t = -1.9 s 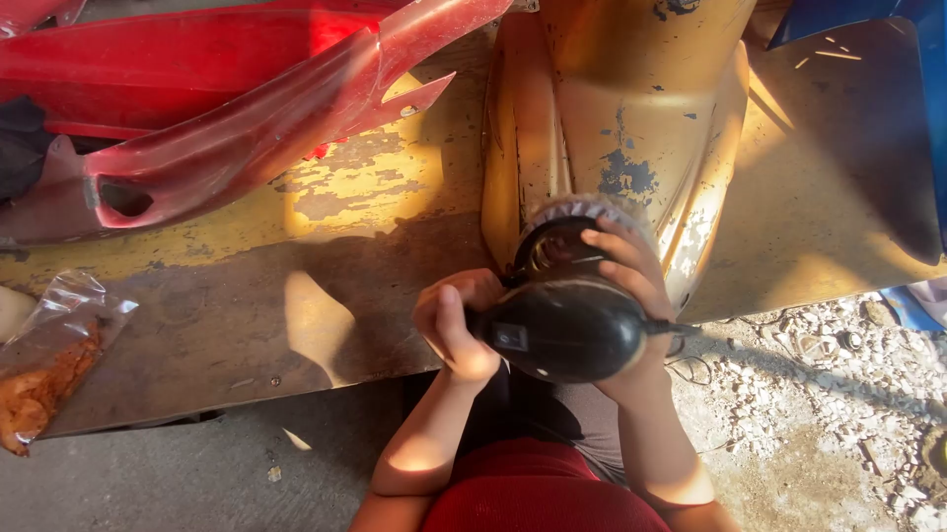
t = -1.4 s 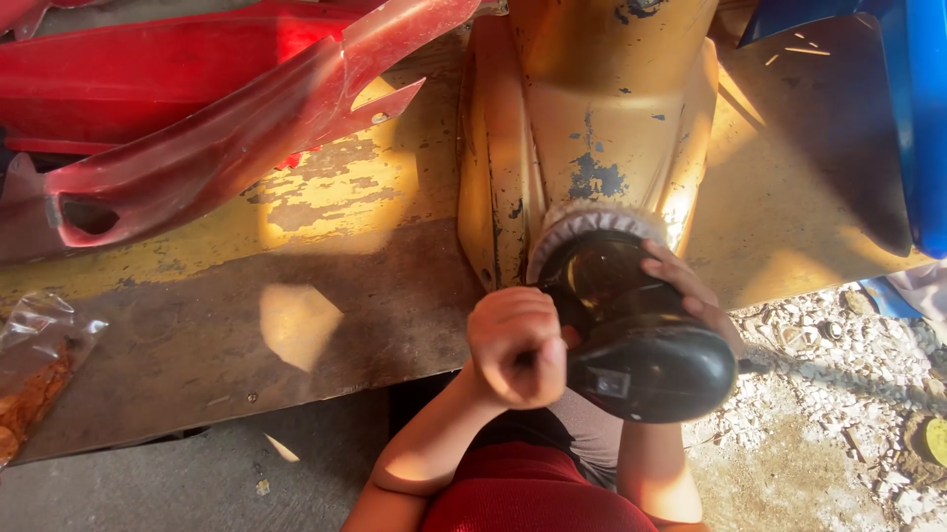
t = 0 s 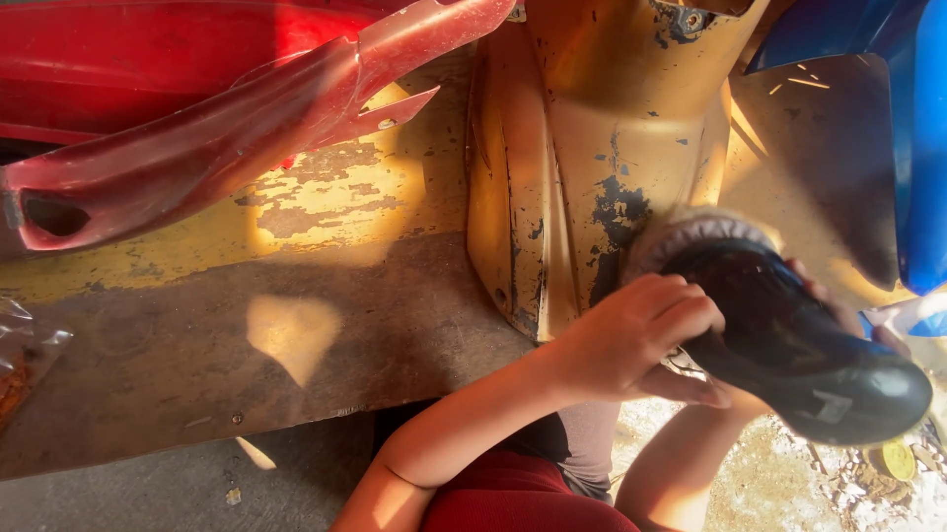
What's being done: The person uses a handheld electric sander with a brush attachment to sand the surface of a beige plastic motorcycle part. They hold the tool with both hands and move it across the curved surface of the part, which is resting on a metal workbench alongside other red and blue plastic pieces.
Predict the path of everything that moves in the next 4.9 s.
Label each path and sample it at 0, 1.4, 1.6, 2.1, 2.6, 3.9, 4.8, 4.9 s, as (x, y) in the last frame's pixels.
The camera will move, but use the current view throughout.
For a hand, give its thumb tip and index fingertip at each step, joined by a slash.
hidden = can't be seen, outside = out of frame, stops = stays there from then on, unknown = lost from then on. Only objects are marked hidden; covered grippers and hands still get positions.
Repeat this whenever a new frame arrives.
black electric polisher with woolly pad: (769, 337) (748, 312) (780, 307) (784, 289) (765, 219) (627, 124) (590, 79) (551, 75)
left hand: (718, 414)/(700, 341) (712, 353)/(683, 313) (746, 348)/(711, 309) (726, 308)/(705, 279) (683, 218)/(659, 205) (504, 125)/(538, 108) (462, 80)/(498, 64) (423, 86)/(455, 62)
right hand: (749, 324)/(823, 289) (699, 330)/(837, 300) (776, 324)/(866, 289) (738, 288)/(858, 268) (667, 238)/(788, 178) (573, 167)/(697, 78) (542, 132)/(644, 36) (514, 122)/(611, 3)

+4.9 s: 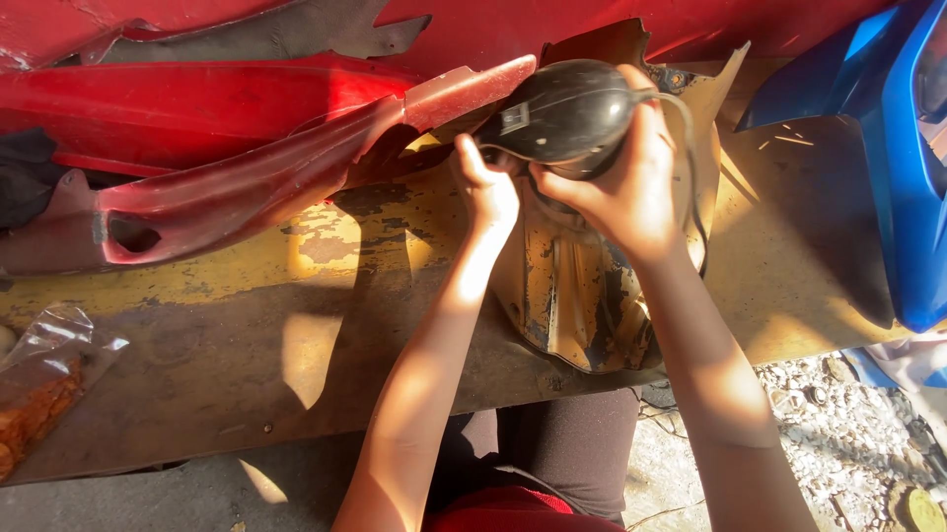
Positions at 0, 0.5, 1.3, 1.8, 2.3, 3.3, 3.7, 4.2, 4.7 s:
black electric polisher with woolly pad: (570, 130) (531, 123) (649, 204) (696, 237) (741, 250) (739, 204) (728, 162) (648, 134) (734, 188)
left hand: (459, 138)/(486, 119) (425, 139)/(453, 135) (522, 203)/(545, 182) (581, 237)/(587, 227) (667, 255)/(638, 242) (666, 218)/(645, 202) (631, 166)/(620, 166) (512, 149)/(556, 137) (640, 179)/(633, 178)
right hand: (541, 165)/(620, 77) (513, 164)/(575, 71) (592, 231)/(686, 158) (632, 273)/(743, 192) (662, 273)/(750, 217) (677, 210)/(790, 183) (650, 197)/(789, 146) (620, 174)/(724, 93) (663, 227)/(763, 164)

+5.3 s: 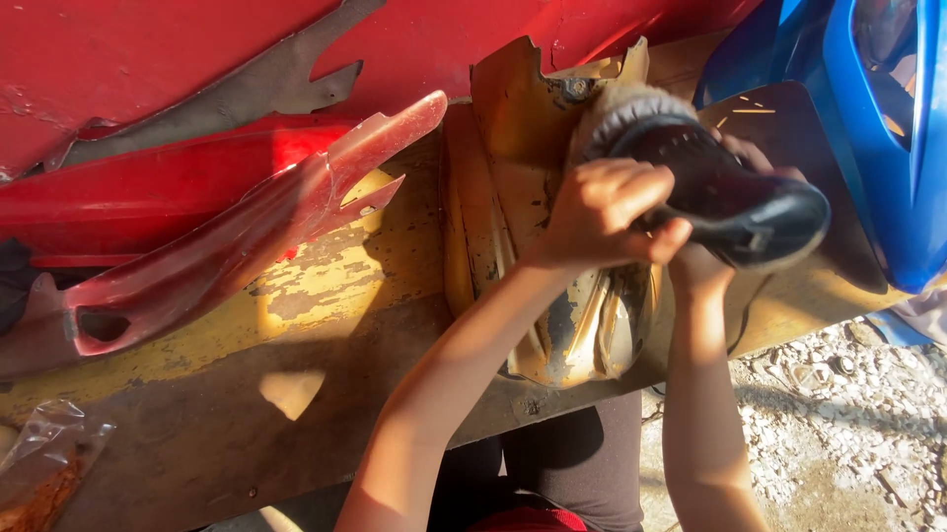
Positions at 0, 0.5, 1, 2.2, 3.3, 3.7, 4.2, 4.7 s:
black electric polisher with woolly pad: (703, 185) (738, 162) (730, 192) (750, 294) (683, 343) (678, 378) (636, 383) (592, 384)
left hand: (688, 226)/(647, 201) (718, 159)/(686, 152) (668, 157)/(664, 161) (694, 274)/(679, 262) (626, 359)/(606, 337) (626, 403)/(601, 365) (573, 418)/(563, 378) (499, 421)/(522, 386)
right hand: (660, 194)/(749, 160) (677, 172)/(746, 138) (665, 212)/(727, 174) (677, 296)/(747, 263) (635, 373)/(754, 313) (616, 380)/(755, 353) (594, 383)/(694, 355) (597, 382)/(643, 365)

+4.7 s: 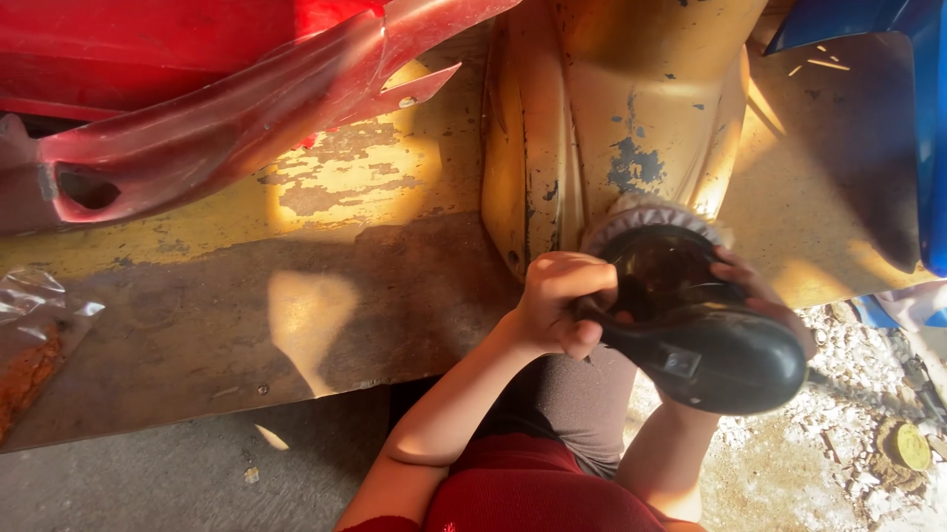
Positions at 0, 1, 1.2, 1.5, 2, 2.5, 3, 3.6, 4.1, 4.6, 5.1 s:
black electric polisher with woolly pad: (688, 313) (663, 334) (670, 330) (694, 345) (789, 388) (785, 397) (840, 379) (863, 189) (887, 197) (890, 199) (836, 234)
beige-gold chipped motorcycle fender: (618, 121) (618, 121) (618, 121) (618, 121) (618, 121) (717, 145) (758, 158) (800, 109) stops
left hand: (595, 335)/(595, 307) (558, 371)/(567, 335) (577, 364)/(578, 331) (614, 378)/(606, 337) (688, 1)/outside (763, 19)/outside (810, 35)/outside (814, 260)/(758, 245) (877, 223)/(816, 211) (882, 175)/(836, 179) (787, 200)/(753, 204)
right hand: (687, 313)/(738, 302) (694, 330)/(709, 326) (701, 328)/(720, 323) (713, 337)/(731, 330) (720, 371)/(868, 378) (864, 387)/(864, 364) (782, 353)/outside (902, 236)/outside (846, 191)/outside (781, 204)/(928, 166) (734, 248)/(911, 216)

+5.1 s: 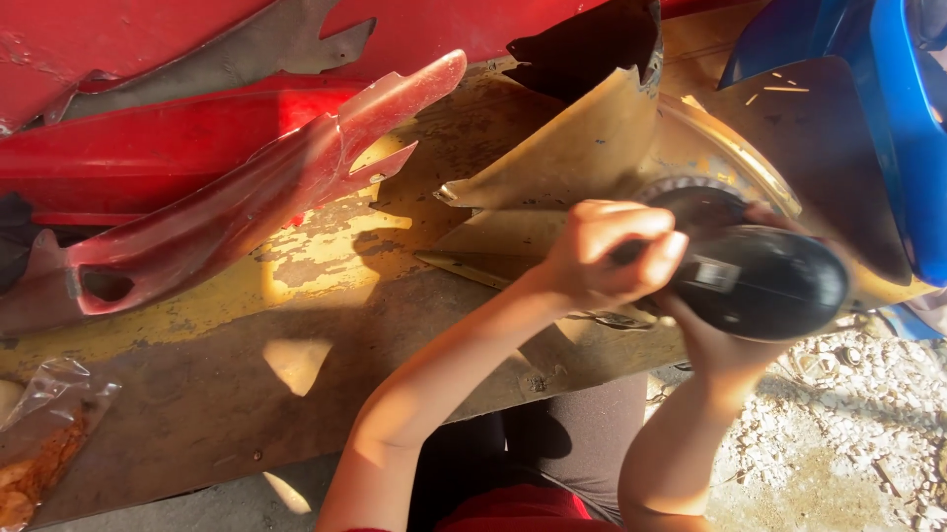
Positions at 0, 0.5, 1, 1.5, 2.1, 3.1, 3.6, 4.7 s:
black electric polisher with woolly pad: (732, 263) (669, 277) (619, 284) (542, 296) (469, 288) (457, 273) (488, 269) (601, 287)
left hand: (673, 240)/(653, 244) (592, 248)/(590, 247) (546, 252)/(548, 254) (466, 278)/(473, 275) (400, 296)/(385, 290) (352, 302)/(380, 291) (390, 289)/(398, 276) (525, 292)/(528, 278)
right hand: (655, 283)/(805, 238) (586, 298)/(740, 259) (552, 300)/(689, 266) (523, 286)/(582, 284) (462, 298)/(493, 276) (449, 280)/(471, 259) (477, 274)/(506, 245) (591, 278)/(626, 263)

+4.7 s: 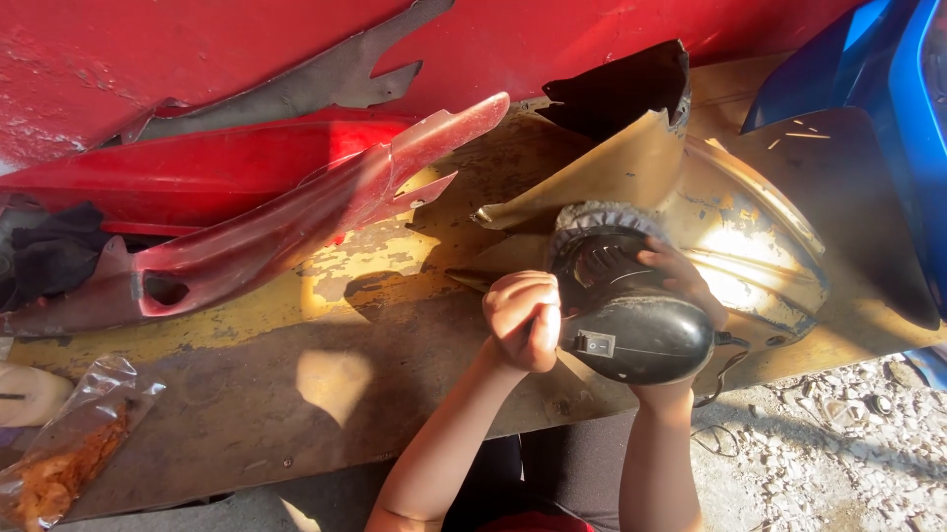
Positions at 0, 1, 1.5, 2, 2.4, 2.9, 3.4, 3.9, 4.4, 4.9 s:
black electric polisher with woolly pad: (624, 303) (735, 248) (637, 289) (621, 305) (509, 302) (703, 348) (657, 347) (685, 354) (798, 392) (809, 386)
left hand: (552, 304)/(555, 291) (680, 260)/(667, 255) (556, 262)/(567, 254) (542, 288)/(549, 280) (439, 305)/(432, 296) (644, 328)/(637, 330) (602, 348)/(597, 345) (642, 360)/(632, 356) (771, 385)/(757, 382) (789, 376)/(767, 376)
right hand: (616, 294)/(649, 282) (737, 253)/(816, 255) (593, 310)/(707, 268) (577, 318)/(676, 288) (499, 317)/(534, 283) (659, 345)/(758, 338) (658, 352)/(716, 349) (722, 364)/(746, 359) (761, 380)/(871, 395) (774, 374)/(878, 376)

